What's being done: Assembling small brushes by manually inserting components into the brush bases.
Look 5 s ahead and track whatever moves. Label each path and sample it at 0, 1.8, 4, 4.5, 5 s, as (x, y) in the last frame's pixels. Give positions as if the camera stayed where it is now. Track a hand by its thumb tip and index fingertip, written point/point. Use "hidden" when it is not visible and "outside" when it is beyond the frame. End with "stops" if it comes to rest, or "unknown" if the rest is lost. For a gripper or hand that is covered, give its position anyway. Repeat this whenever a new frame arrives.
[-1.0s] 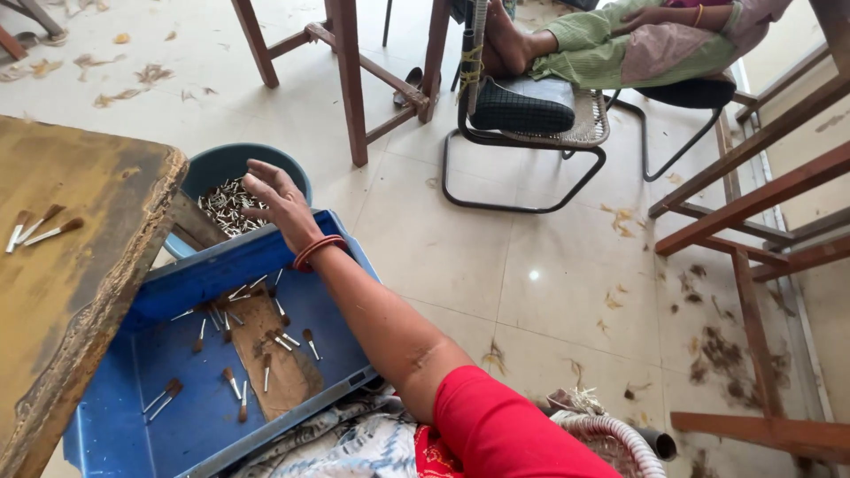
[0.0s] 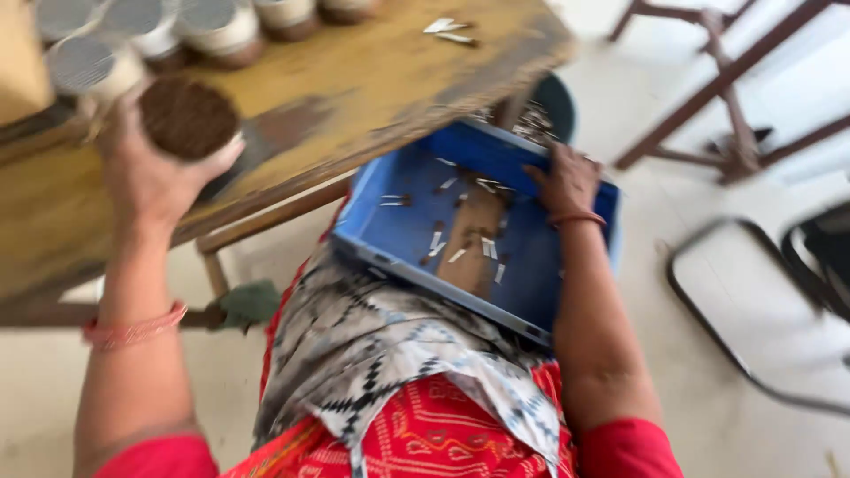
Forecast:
round holder packed with brown brushes: (190, 122) hidden hidden hidden (172, 182)
blue plastic crate: (475, 232) (461, 207) (424, 230) (437, 229) (445, 225)
right hand: (521, 165)/(546, 143) (567, 109)/(584, 99) (533, 136)/(544, 128) (515, 152)/(534, 137) (491, 165)/(510, 149)

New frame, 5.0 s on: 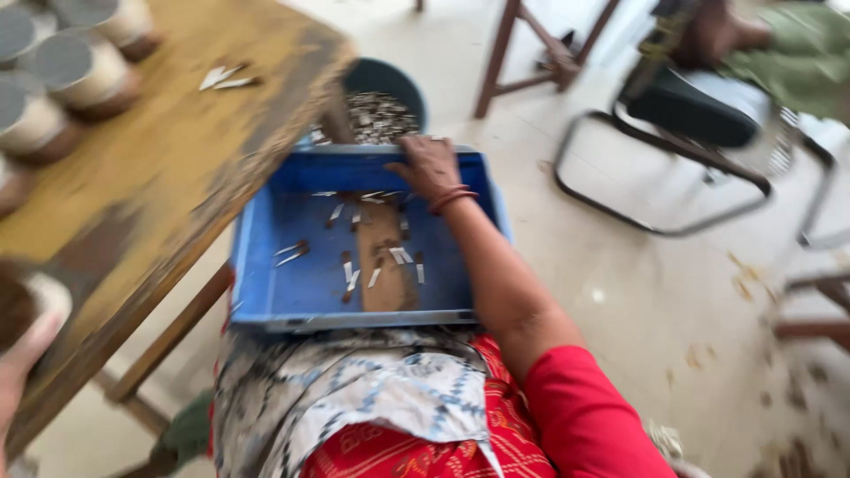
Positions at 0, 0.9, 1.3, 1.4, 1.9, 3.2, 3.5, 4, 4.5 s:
round holder packed with brown brushes: (24, 308) (52, 263) (24, 250) (21, 255) (11, 230) (22, 236) (57, 250) (19, 248) (14, 236)
blue plastic crate: (365, 239) (392, 230) (397, 230) (394, 224) (389, 220) (392, 220) stops
left hand: (43, 313)/(25, 302) (75, 296)/outside (46, 279)/outside (53, 285)/outside (9, 273)/outside (41, 260)/outside (80, 287)/outside (41, 281)/outside (12, 277)/outside
right hand: (389, 165)/(401, 144) (400, 156)/(416, 130) (402, 157)/(416, 127) stops

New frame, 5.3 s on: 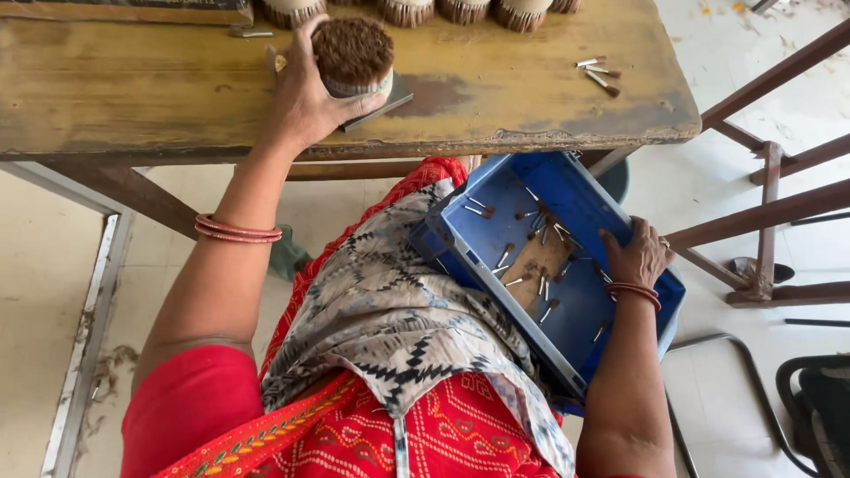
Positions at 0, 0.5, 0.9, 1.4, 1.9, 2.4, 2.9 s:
round holder packed with brown brushes: (355, 60) (384, 50) (490, 54) (568, 19) (579, 16) stops
blue plastic crate: (547, 272) (550, 277) (543, 272) (536, 273) (533, 283) (537, 285) (540, 281)
bunch of three small brushes: (599, 74) (599, 74) (599, 74) (599, 74) (603, 85) (584, 105) (506, 231)
left hand: (382, 101)/(326, 19) (411, 97)/(364, 14) (521, 101)/(544, 42) (582, 53)/(609, 32) (625, 61)/(643, 38) (609, 126)/(610, 116) (502, 254)/(504, 242)
right hand: (601, 234)/(632, 224) (606, 234)/(638, 224) (607, 232)/(638, 222) (607, 237)/(638, 225) (604, 241)/(635, 227) (595, 240)/(625, 226) (584, 238)/(614, 222)

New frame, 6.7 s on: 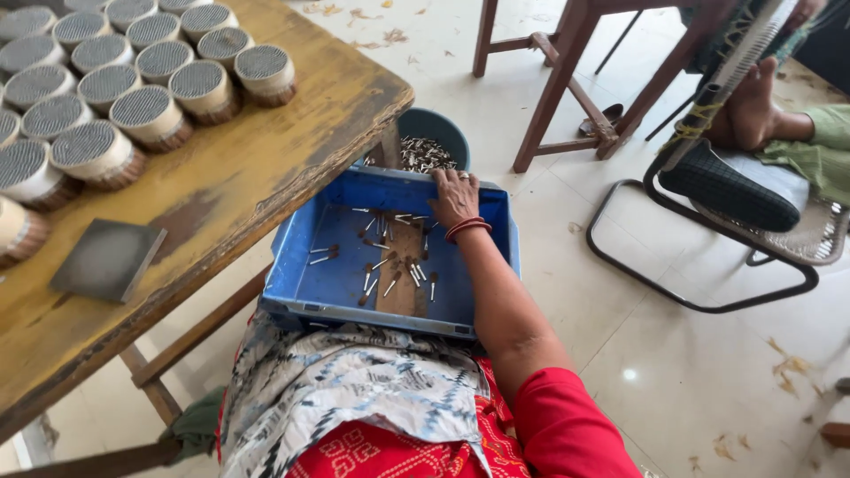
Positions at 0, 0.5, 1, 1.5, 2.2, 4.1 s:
blue plastic crate: (392, 255) (424, 249) (437, 242) (412, 253) (549, 330) (522, 203)
left hand: outside/(288, 442) outside/(314, 477) outside (301, 325)/(261, 288) (339, 276)/(349, 209) (392, 151)/(388, 150)
right hand: (428, 203)/(431, 173) (435, 200)/(437, 168) (436, 197)/(439, 162) (498, 213)/(536, 184) (657, 416)/(660, 426) (495, 282)/(498, 304)

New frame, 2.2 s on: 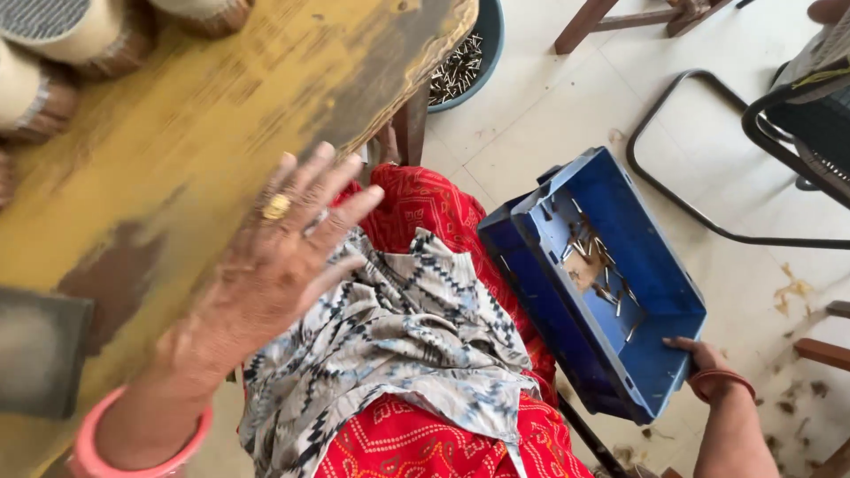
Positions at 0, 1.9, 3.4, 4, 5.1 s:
blue plastic crate: (594, 281) (589, 93) stops
teal plastic basin: (461, 56) (461, 56) (569, 52) (624, 109) (668, 101)
heap of small brushes: (454, 69) (454, 69) (562, 84) (595, 130) (632, 116)
left hand: (366, 276)/(377, 190) (400, 31)/(394, 28) (523, 1)/(494, 3) (509, 33)/(478, 30) (456, 25)/(436, 35)
right hand: (665, 335)/(664, 341) (501, 181)/(499, 202) (619, 252)/(628, 257) (683, 269)/(702, 267) (748, 263)/(752, 262)

